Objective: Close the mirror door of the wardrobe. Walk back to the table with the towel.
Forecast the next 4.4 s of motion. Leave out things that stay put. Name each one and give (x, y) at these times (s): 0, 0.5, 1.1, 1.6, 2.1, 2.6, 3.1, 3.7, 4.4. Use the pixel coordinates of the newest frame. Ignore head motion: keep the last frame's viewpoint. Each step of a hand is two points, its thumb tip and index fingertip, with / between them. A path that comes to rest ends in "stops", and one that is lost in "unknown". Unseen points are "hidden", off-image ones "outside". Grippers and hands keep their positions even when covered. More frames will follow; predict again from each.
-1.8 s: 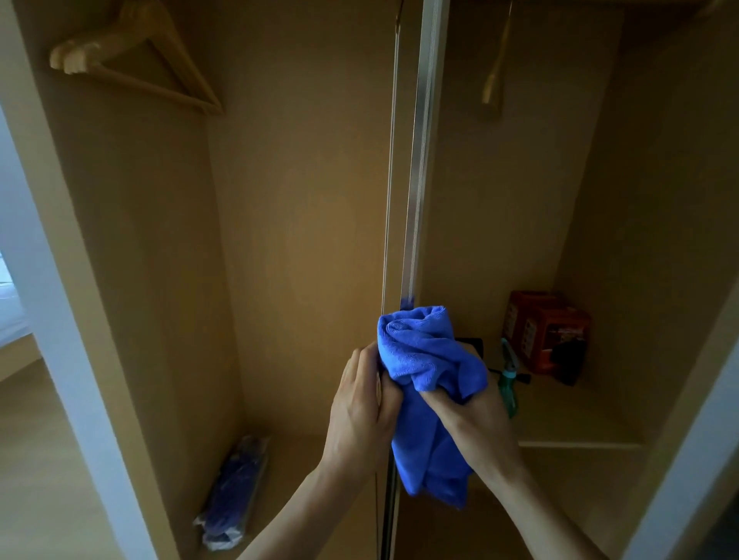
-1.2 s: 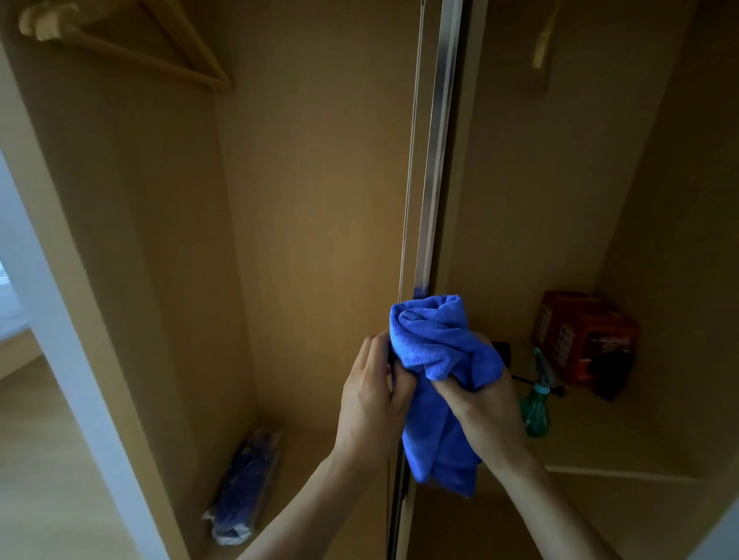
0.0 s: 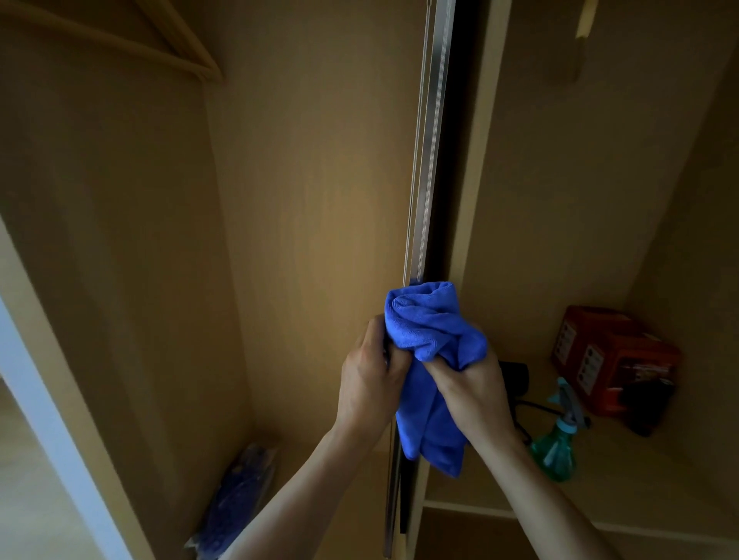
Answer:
blue towel: (432, 364) (428, 371) (434, 485) outside outside hidden hidden hidden hidden
metal-framed mirror door: (415, 266) (414, 270) (398, 283) (398, 283) (398, 283) (398, 283) hidden hidden hidden
left hand: (406, 338)/(402, 345) (392, 350)/(401, 345) (391, 438)/(406, 427) outside outside unknown
right hand: (418, 347)/(427, 330) (413, 352)/(421, 337) (423, 446)/(428, 422) outside outside unknown

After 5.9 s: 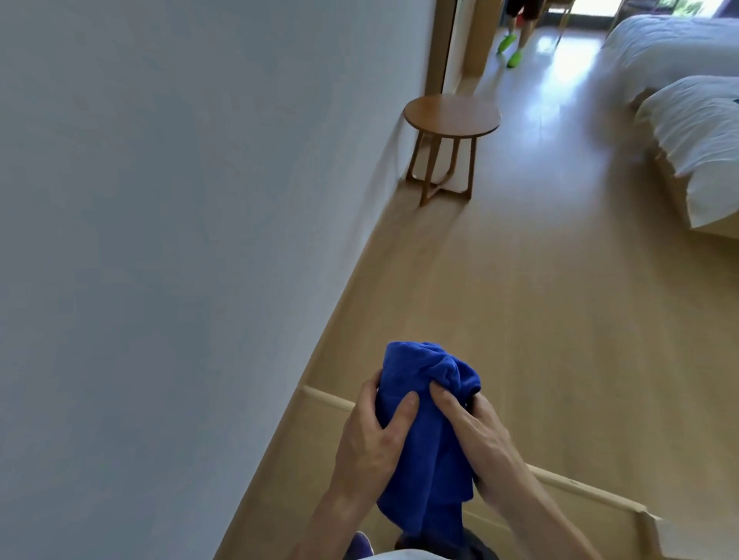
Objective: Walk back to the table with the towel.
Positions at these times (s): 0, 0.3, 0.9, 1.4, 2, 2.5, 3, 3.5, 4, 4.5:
blue towel: (427, 436) (456, 376) (504, 280) (492, 212) (485, 161) (510, 126) (508, 101) (507, 89) (541, 73) (529, 62)
left hand: (416, 390)/(394, 366) (449, 332)/(428, 320) (499, 245)/(477, 246) (488, 186)/(479, 191) (483, 136)/(475, 146) (507, 105)/(498, 118) (508, 81)/(498, 95) (504, 78)/(499, 83) (537, 64)/(529, 69) (524, 55)/(519, 61)
right hand: (430, 381)/(429, 382) (463, 328)/(455, 331) (511, 245)/(501, 256) (503, 183)/(497, 195) (494, 141)/(490, 149) (517, 107)/(512, 117) (516, 85)/(514, 92) (516, 72)/(512, 81) (548, 58)/(545, 64) (533, 51)/(531, 52)

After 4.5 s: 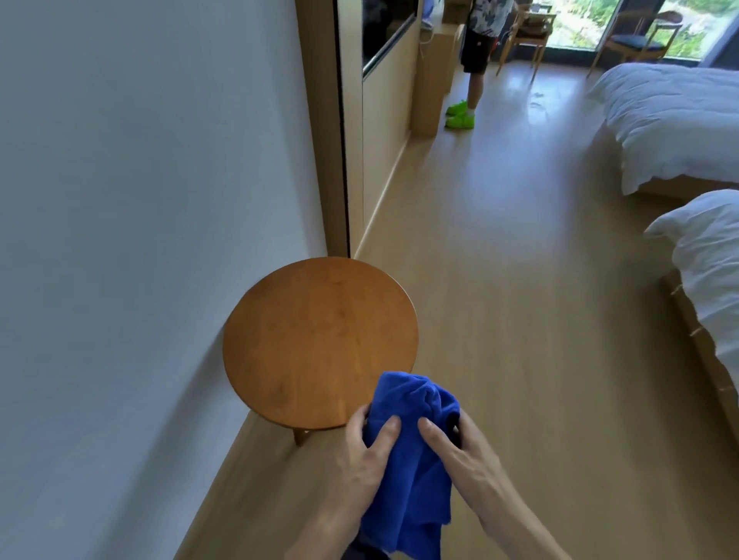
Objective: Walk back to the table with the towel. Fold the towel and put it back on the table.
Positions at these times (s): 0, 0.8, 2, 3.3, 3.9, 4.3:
blue towel: (410, 460) (401, 316) (371, 307) (329, 327) (334, 323) (334, 321)
left hand: (397, 413)/(388, 404) (378, 293)/(366, 297) (351, 307)/(333, 310) (319, 336)/(306, 340) (320, 330)/(288, 336) (319, 336)/(308, 336)
right hand: (422, 415)/(420, 405) (392, 290)/(390, 291) (355, 295)/(352, 293) (324, 316)/(321, 312) (323, 307)/(311, 302) (326, 295)/(319, 295)

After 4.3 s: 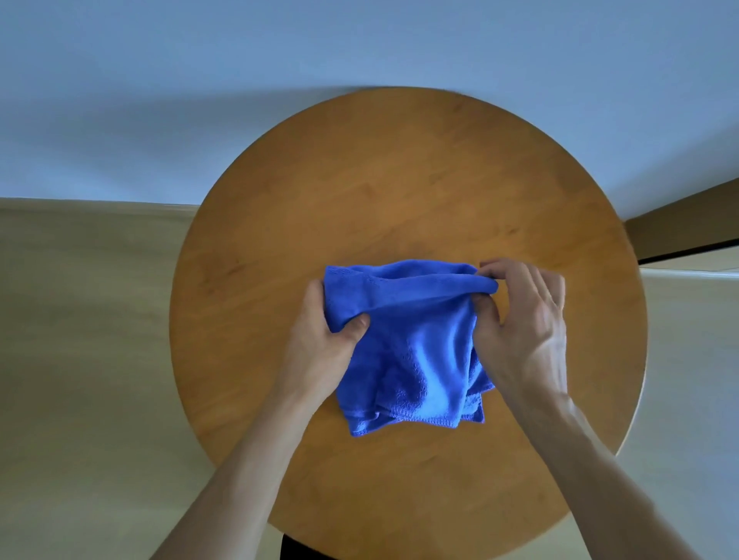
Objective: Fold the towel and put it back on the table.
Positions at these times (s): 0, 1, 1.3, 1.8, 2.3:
left hand: (364, 315)/(353, 288) (396, 370)/(346, 300) (401, 378)/(380, 304) (406, 380)/(381, 319) (389, 322)/(373, 265)
right hand: (485, 294)/(476, 278) (441, 361)/(491, 284) (456, 353)/(445, 324) (427, 379)/(453, 331) (432, 325)/(464, 275)

